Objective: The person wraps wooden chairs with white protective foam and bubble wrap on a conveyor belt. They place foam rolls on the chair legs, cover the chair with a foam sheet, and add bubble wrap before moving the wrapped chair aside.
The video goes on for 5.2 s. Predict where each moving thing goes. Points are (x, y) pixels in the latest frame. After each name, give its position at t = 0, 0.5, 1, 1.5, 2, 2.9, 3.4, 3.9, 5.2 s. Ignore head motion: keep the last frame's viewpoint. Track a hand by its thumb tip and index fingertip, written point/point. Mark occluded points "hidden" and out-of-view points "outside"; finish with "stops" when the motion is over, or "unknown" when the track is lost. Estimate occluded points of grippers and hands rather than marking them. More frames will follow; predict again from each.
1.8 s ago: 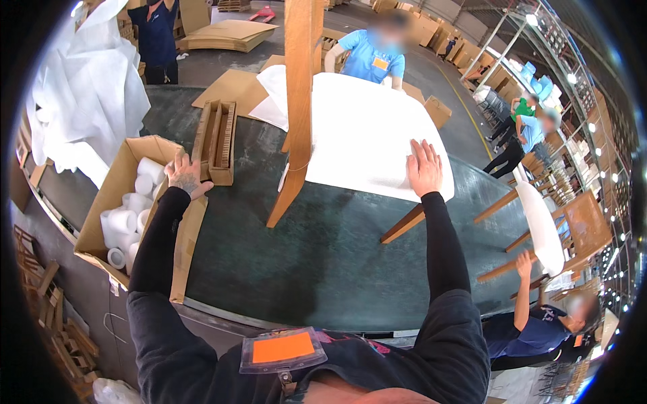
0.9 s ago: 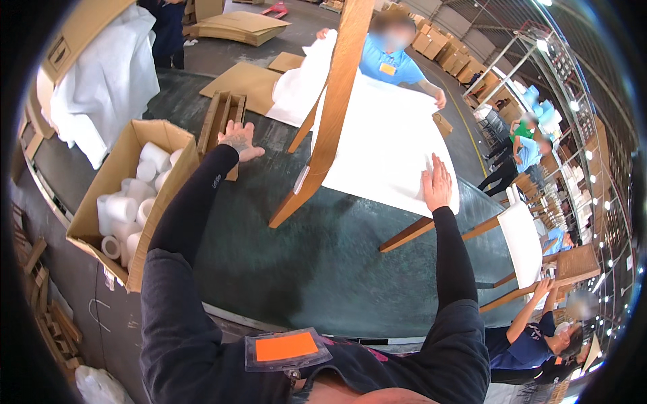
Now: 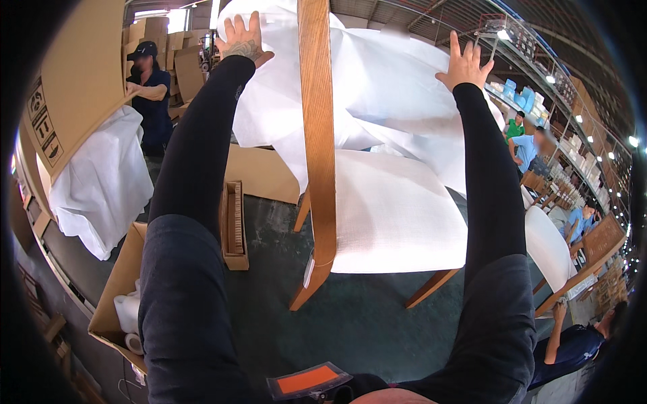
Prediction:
white protective chair cover: (369, 86) (372, 99) (381, 115) (341, 181) (394, 199) (396, 179) stops
open cardboard box of foam rolls: (121, 298) (121, 298) (121, 298) (121, 298) (121, 298) (177, 320) (222, 342) (301, 347) (301, 347)
left hand: (276, 52)/(262, 17) (255, 27)/(247, 32) (129, 93)/(125, 92) (256, 289)/(246, 282) (309, 334)/(302, 324) (206, 330)/(188, 318) (277, 361)/(264, 350) (233, 359)/(242, 329) (395, 271)/(366, 264)
right hand: (448, 75)/(457, 48) (461, 32)/(464, 22) (550, 110)/(552, 86) (479, 306)/(475, 297) (563, 228)/(564, 223) (390, 391)/(383, 386) (332, 378)/(324, 367) (350, 398)/(345, 387) (444, 315)/(442, 308)

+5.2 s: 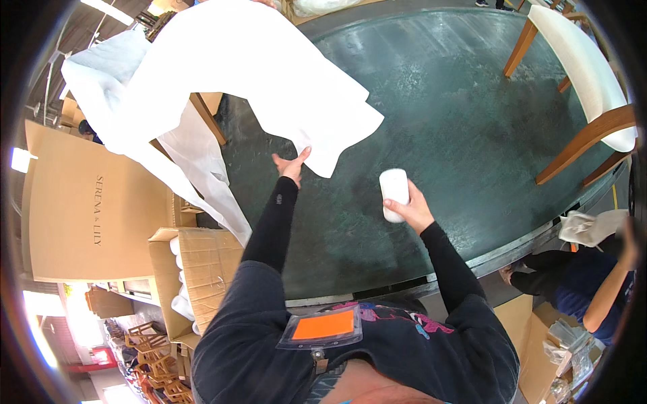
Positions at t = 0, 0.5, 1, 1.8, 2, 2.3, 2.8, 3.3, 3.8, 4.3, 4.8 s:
wooden chair with white seat: (212, 66) (212, 66) (212, 66) (201, 58) (200, 59) (201, 61) (196, 63) (183, 87) (219, 56) (205, 69) (226, 65)
white protective chair cover: (222, 66) (222, 66) (222, 66) (226, 61) (225, 61) (224, 56) (184, 68) (196, 58) (194, 125) (191, 136) (196, 144)
white foam roll: (394, 194) (352, 160) (327, 181) (320, 153) (312, 143) (304, 137) (308, 129) (295, 119) stops
left hand: (312, 151)/(285, 154) (274, 175)/(274, 176) (318, 158)/(331, 136) (282, 88)/(284, 82) (279, 86)/(283, 79) (280, 89)/(280, 83) (291, 97)/(291, 89) (202, 182)/(192, 177) (189, 141)/(183, 138) (152, 108)/(141, 116) (166, 128)/(162, 123)
right hand: (384, 201)/(391, 182) (361, 151)/(345, 154) (332, 173)/(323, 171) (314, 166)/(335, 144) (307, 159)/(326, 138) (299, 151)/(316, 126) (336, 118)/(310, 118) (343, 164)/(335, 169) (204, 179)/(209, 173) (168, 187)/(176, 155) (161, 232)/(162, 224)

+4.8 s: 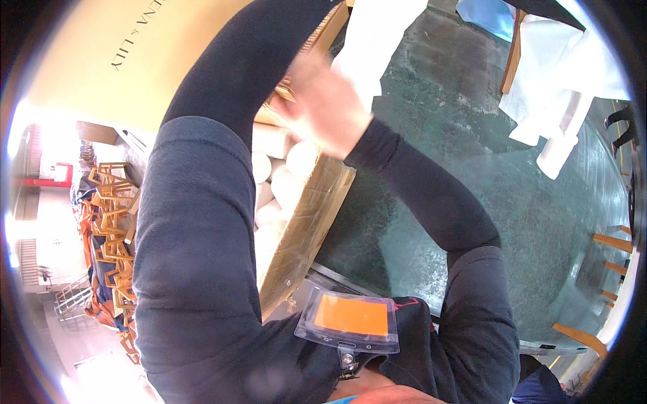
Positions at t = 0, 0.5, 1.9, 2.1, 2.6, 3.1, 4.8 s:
wooden chair with white seat: (511, 20) (517, 27) outside outside outside outside (473, 35)
white protective chair cover: (379, 30) (386, 27) outside outside outside outside (480, 29)
open cardboard box of foam rolls: (288, 207) (288, 207) (288, 207) (288, 207) (320, 236) (501, 281) (608, 207)
white foam roll: hidden hidden (326, 104) (342, 82) (308, 87) stops
left hand: outside outside outside outside outside outside (361, 118)/(342, 97)
right hand: (291, 112)/(306, 101) (273, 171)/(275, 164) (366, 114)/(339, 98) (375, 84)/(346, 66) (282, 265)/(288, 258) (496, 342)/(499, 339) (595, 204)/(608, 180)

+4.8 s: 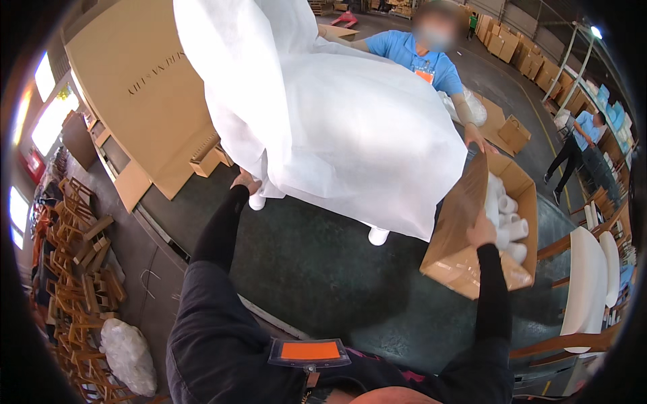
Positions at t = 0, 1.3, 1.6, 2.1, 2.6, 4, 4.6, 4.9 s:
wooden chair with white seat: (334, 126) (327, 117) (308, 126) (267, 143) (273, 137) (273, 147) (265, 135) (266, 134)
white protective chair cover: (329, 121) (322, 115) (303, 124) (261, 140) (273, 137) (273, 147) (259, 133) (260, 131)
open cardboard box of foam rolls: (485, 224) (483, 208) stops
left hand: (267, 180)/(260, 168) (200, 13)/(195, 23) (150, 56)/(149, 55) (100, 135)/(103, 131) (103, 131)/(103, 138) (93, 139)/(94, 140) (92, 135)/(95, 134) (95, 124)/(100, 123)
right hand: (471, 227)/(484, 204) (388, 137)/(415, 130) (396, 193)/(429, 174) (416, 288)/(440, 280) (360, 342)/(389, 320) (362, 342)/(388, 321) unknown

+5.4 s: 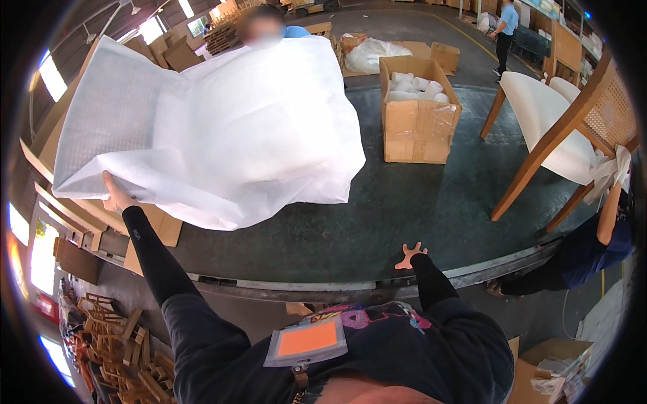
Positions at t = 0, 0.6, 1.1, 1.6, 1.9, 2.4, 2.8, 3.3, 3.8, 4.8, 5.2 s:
wooden chair with white seat: (233, 131) (234, 139) (232, 144) (233, 147) (233, 148) (247, 125) (244, 136) (252, 123) stops
white protective chair cover: (227, 131) (229, 140) (227, 145) (227, 148) (227, 149) (242, 125) (240, 135) (249, 126) stops
open cardboard box of foam rolls: (419, 111) (419, 111) (419, 111) (419, 111) (419, 111) (419, 111) (419, 111) (406, 107) (415, 160) (428, 193) (425, 198)
left hand: (106, 168)/(106, 176) (104, 170)/(105, 175) (103, 171)/(104, 177) (105, 176)/(105, 180) (104, 167)/(103, 172) (134, 89)/(128, 106) (142, 83)/(134, 104) (301, 335)/(307, 338) (301, 311)/(300, 318) (398, 227)/(388, 212) (393, 222)/(384, 213)

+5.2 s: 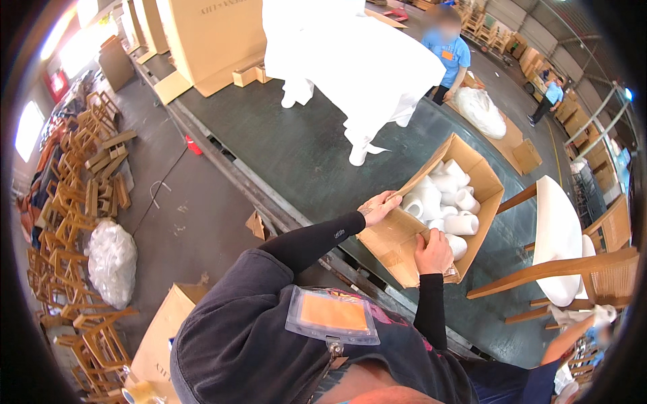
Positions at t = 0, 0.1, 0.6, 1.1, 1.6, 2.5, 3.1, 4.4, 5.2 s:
open cardboard box of foam rolls: (433, 210) (432, 210) (428, 217) (420, 206) stops
long cardboard channel protector: (246, 75) (246, 75) (246, 75) (246, 75) (246, 75) (249, 39) outside outside outside
left hand: (399, 199)/(396, 192) (388, 205)/(385, 198) (220, 266)/(221, 275) (209, 184)/(209, 189) (233, 111)/(221, 107) (235, 55)/(226, 44) outside outside outside
right hand: (420, 236)/(430, 236) (420, 237)/(432, 236) (424, 231)/(436, 225) (316, 213)/(326, 198) (294, 193)/(306, 184) (263, 208)/(281, 213) (271, 194)/(287, 201) outside outside

